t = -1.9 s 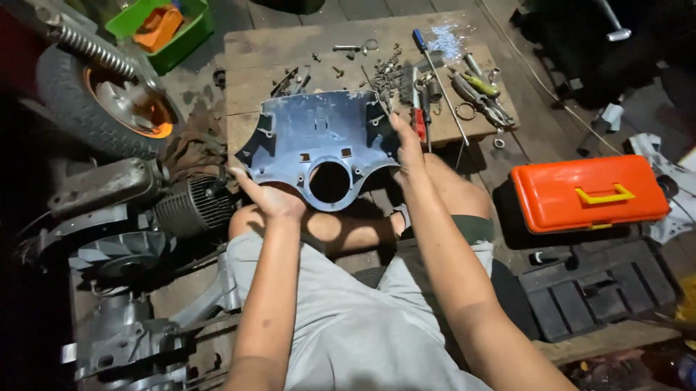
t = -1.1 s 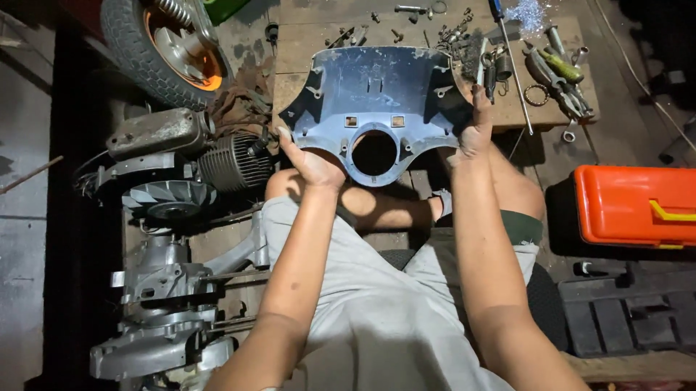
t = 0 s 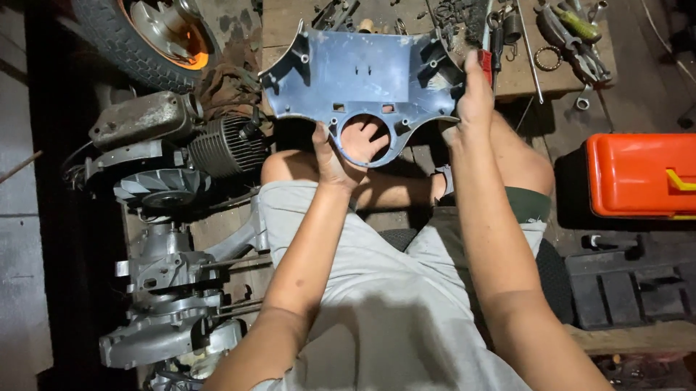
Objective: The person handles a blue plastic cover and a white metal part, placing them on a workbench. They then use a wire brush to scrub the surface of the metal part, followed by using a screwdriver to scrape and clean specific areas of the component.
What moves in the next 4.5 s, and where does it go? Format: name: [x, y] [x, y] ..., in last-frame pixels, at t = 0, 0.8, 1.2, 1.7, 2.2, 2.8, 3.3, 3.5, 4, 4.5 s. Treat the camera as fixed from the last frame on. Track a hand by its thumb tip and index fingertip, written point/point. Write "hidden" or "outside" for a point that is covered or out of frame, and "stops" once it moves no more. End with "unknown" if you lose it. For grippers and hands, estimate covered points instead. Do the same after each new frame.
blue and white plastic cover: [362, 89] [335, 89] [339, 88] [373, 65] [376, 62] [374, 62] [376, 58] [380, 56] [393, 55] [502, 93]
left hand: [318, 127]/[367, 108] [299, 125]/[333, 100] [279, 122]/[331, 91] [321, 109]/[328, 95] [336, 82]/[336, 74] [333, 79]/[330, 76] [326, 77]/[328, 78] [323, 77]/[330, 75] [328, 79]/[340, 72] [451, 93]/[473, 80]
right hand: [476, 57]/[454, 67] [374, 167]/[374, 104] [387, 122]/[386, 104] [425, 76]/[427, 95] [421, 68]/[421, 82] [422, 68]/[412, 82] [424, 73]/[411, 87] [428, 73]/[411, 88] [442, 76]/[423, 89] [562, 120]/[524, 122]

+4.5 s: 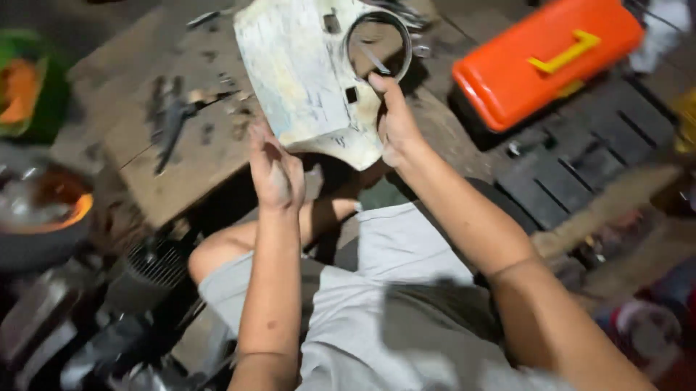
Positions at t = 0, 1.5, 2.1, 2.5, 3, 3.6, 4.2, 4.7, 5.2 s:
blue and white plastic cover: [318, 74] [530, 106] [540, 102] [578, 100] [568, 106] stops
left hand: [252, 128]/[269, 97] [507, 137]/[486, 109] [503, 124]/[494, 101] [506, 121]/[495, 105] [505, 116]/[492, 108] [502, 115]/[494, 112] [510, 125]/[507, 119] [512, 138]/[514, 145] [549, 67]/[549, 64]
right hand: [367, 71]/[350, 87] [563, 127]/[533, 125] [563, 128]/[541, 135] [611, 102]/[584, 100] unknown

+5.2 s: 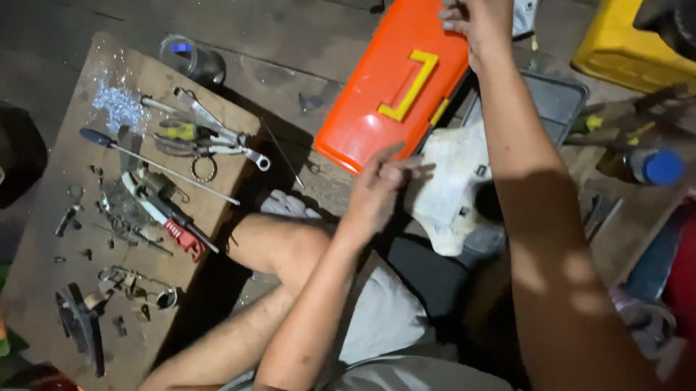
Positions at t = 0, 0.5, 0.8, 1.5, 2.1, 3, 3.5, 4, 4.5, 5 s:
left hand: [391, 170]/[399, 147] [325, 93]/[321, 71] [336, 93]/[323, 71] [317, 102]/[310, 75] outside outside outside outside outside outside
right hand: outside outside [398, 18]/[394, 7] [406, 18]/[398, 19] [215, 272]/[188, 276] outside outside outside outside outside

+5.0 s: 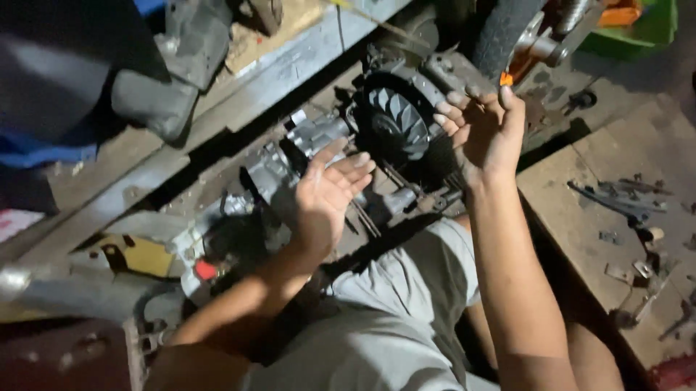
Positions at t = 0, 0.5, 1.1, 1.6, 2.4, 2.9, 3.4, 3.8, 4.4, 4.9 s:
white metal bracket: hidden outside outside [631, 149] outside outside outside outside outside outside
left hand: [312, 168]/[336, 146] [331, 201]/[360, 161] [316, 219]/[353, 154] [380, 151]/[412, 143] outside [666, 381]/[632, 346] outside outside outside outside
right hand: [512, 87]/[476, 91] outside outside outside outside outside outside outside outside outside

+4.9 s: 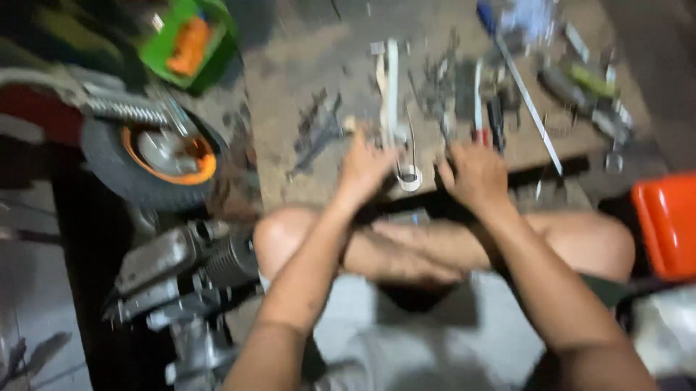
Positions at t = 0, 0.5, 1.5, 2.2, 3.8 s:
white metal bracket: [388, 96] [364, 102] [360, 105] [398, 102] [330, 126]
left hand: [399, 152]/[369, 130] [335, 133]/[336, 125] [338, 129]/[332, 149] [368, 134]/[359, 140] [312, 120]/[325, 125]
right hand: [440, 158]/[452, 156] [397, 185]/[416, 162] [455, 144]/[461, 135] [461, 143]/[461, 135] [373, 133]/[381, 140]

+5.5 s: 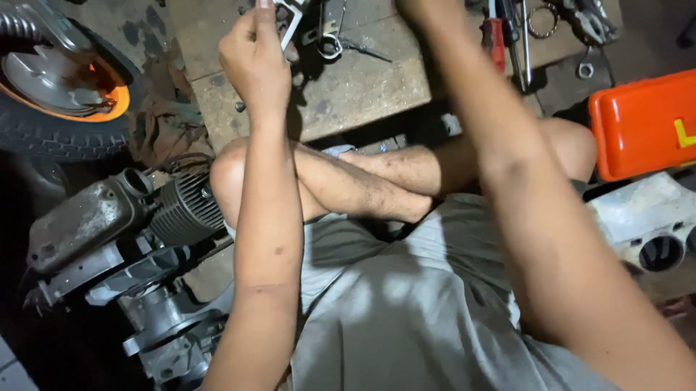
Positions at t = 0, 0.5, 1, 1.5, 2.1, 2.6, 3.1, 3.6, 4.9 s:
white metal bracket: [287, 20] [287, 18] outside outside outside outside stops
wire spring clip with metal ring: [331, 28] [331, 21] outside outside [432, 13] stops
curved metal clamp strip: hidden hidden hidden [311, 29] [311, 29] [311, 29] [311, 29] [340, 18] outside
rusty metal clamp piece: hidden hidden outside outside [299, 1] outside outside [322, 2] [290, 4]
left hand: [260, 7]/[280, 26] [266, 10]/[283, 19] [318, 20]/[326, 40] [389, 65]/[388, 63] [305, 18]/[306, 17] [296, 11]/[296, 12] outside [327, 15]/outside [276, 1]/outside
right hand: [366, 5]/outside [320, 32]/[340, 16] [436, 9]/outside [396, 15]/outside [471, 21]/outside outside outside outside/[336, 4] [357, 7]/outside

